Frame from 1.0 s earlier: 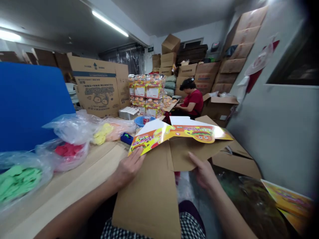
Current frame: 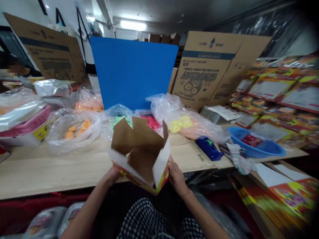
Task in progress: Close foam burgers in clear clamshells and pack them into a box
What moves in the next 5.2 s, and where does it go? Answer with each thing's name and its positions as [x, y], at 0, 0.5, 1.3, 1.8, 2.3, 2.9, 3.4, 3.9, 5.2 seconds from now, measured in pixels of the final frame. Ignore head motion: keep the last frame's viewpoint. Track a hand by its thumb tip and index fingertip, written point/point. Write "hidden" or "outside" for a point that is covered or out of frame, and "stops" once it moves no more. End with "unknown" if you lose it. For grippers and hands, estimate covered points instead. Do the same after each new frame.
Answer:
printed cardboard burger box: [141, 154] [144, 153] [139, 156] [130, 154] [125, 157] [127, 153] [127, 159] [131, 151] [122, 156]
left hand: [126, 163]/[127, 158] [118, 155]/[121, 154] [119, 153]/[120, 152] [109, 150]/[111, 149] [102, 153]/[100, 150] [113, 130]/[117, 122] [113, 138]/[120, 130] [123, 189]/[135, 172] [108, 148]/[111, 147]
right hand: [168, 171]/[168, 161] [164, 176]/[166, 166] [153, 138]/[156, 125] [153, 149]/[140, 133] [146, 155]/[131, 147] [147, 152]/[134, 141] [145, 145]/[144, 132] [147, 143]/[144, 130] [137, 160]/[129, 160]

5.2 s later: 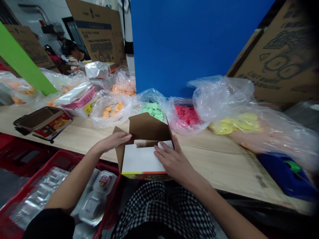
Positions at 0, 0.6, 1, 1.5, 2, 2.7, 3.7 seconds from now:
printed cardboard burger box: [146, 149] [146, 147] [144, 149] [148, 149] [147, 149] [150, 152] [151, 155]
left hand: [132, 137]/[136, 136] [146, 173]/[153, 156] [120, 154]/[115, 143] [143, 157]/[145, 151] [128, 115]/[133, 113] [147, 148]/[151, 131] [129, 152]/[125, 131]
right hand: [162, 159]/[153, 155] [162, 148]/[157, 138] [160, 153]/[155, 144] [160, 153]/[154, 144] [162, 153]/[155, 147] [161, 154]/[154, 149] [196, 156]/[191, 141]

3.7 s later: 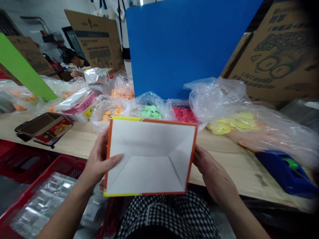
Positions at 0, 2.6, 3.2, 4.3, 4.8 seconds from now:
printed cardboard burger box: [150, 157] [144, 141] stops
clear plastic divider tray: hidden outside [136, 175] [149, 145] [147, 140]
left hand: [127, 155]/[123, 135] outside [62, 158]/[90, 157] [137, 160]/[133, 146] [148, 151]/[149, 141]
right hand: [192, 156]/[187, 142] [150, 160]/[155, 141] [147, 164]/[146, 157] [165, 158]/[167, 145] [163, 156]/[163, 144]

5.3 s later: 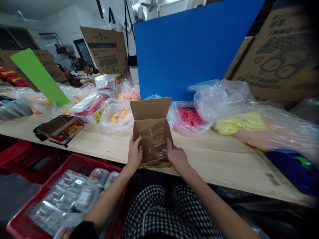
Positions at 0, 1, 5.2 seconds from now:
printed cardboard burger box: [152, 134] [154, 134] [41, 189]
clear plastic divider tray: [153, 143] [150, 145] [60, 192]
left hand: [141, 147]/[142, 139] [169, 145]/[168, 142] unknown
right hand: [164, 149]/[168, 142] [168, 159]/[171, 160] [222, 178]/[222, 168]

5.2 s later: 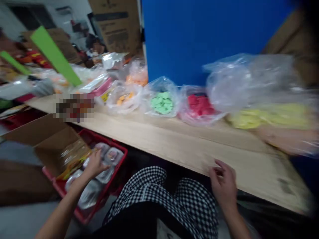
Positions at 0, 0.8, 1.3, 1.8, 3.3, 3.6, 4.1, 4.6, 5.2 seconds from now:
stack of clear clamshells: [104, 170] [104, 170] [106, 164] [94, 162] [209, 144] [214, 146] [215, 145] [204, 139] [196, 142]
clear labeled clamshell: hidden hidden hidden hidden [242, 161] [267, 162] [270, 167] stops
clear labeled clamshell: hidden hidden hidden hidden hidden hidden hidden [229, 152] [236, 155]
right hand: [210, 169]/[214, 160] [189, 172]/[188, 162] [188, 171]/[185, 164] [179, 173]/[176, 166] [256, 179]/[247, 171] [278, 182]/[273, 171] [218, 164]/[212, 154] [232, 166]/[227, 160] [199, 160]/[193, 152]

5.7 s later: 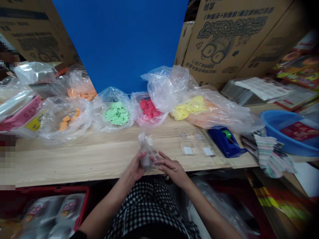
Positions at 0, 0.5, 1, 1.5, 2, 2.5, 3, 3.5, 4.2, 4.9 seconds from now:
stack of clear clamshells: [146, 153] [137, 152] [133, 156] [118, 155] [117, 163] [100, 161] [100, 169] [79, 169] [74, 172] [61, 178]
clear labeled clamshell: [155, 158] [169, 145] [169, 147] stops
clear labeled clamshell: hidden hidden hidden hidden hidden hidden hidden hidden [81, 170] [96, 161]
left hand: [146, 153]/[150, 149] [135, 151]/[142, 149] [133, 157]/[137, 151] [115, 154]/[121, 150] [117, 160]/[125, 158] [95, 160]/[102, 157] [98, 166]/[107, 162] [75, 166]/[82, 162] [70, 169]/[79, 165] [53, 173]/[70, 167]
right hand: [158, 167]/[153, 163] [171, 162]/[166, 154] [141, 177]/[136, 170] [150, 163]/[148, 162] [122, 182]/[117, 178] [133, 165]/[133, 164] [102, 187]/[96, 183] [111, 169]/[113, 169] [85, 182]/[84, 178] [59, 199]/[56, 196]

